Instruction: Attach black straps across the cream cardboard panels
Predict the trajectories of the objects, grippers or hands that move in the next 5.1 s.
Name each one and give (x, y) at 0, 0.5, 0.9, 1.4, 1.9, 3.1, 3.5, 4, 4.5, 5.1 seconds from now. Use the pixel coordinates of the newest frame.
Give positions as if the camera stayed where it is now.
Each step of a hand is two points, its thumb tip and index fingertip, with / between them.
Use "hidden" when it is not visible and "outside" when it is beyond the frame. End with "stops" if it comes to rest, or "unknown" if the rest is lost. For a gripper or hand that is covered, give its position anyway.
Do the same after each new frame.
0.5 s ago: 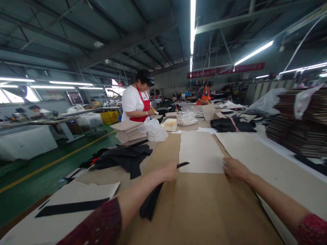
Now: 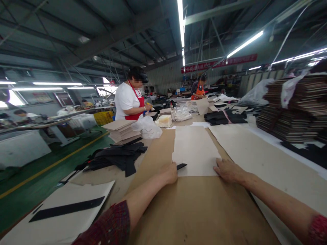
cream cardboard panel: (197, 158) (199, 231) (203, 227) stops
bunch of black straps: (180, 167) outside outside outside outside outside (130, 238) (151, 209) (153, 208) (154, 206)
single black strap: hidden hidden hidden hidden hidden outside outside (196, 217) (196, 215) (195, 214)
left hand: (173, 175)/(176, 170) outside outside outside outside outside outside (161, 216)/(158, 216) (164, 214)/(160, 214) (164, 212)/(161, 213)
right hand: (215, 167)/(217, 166) outside/(236, 239) outside outside/(186, 226) outside/(196, 244) outside outside (234, 216)/(236, 211) stops

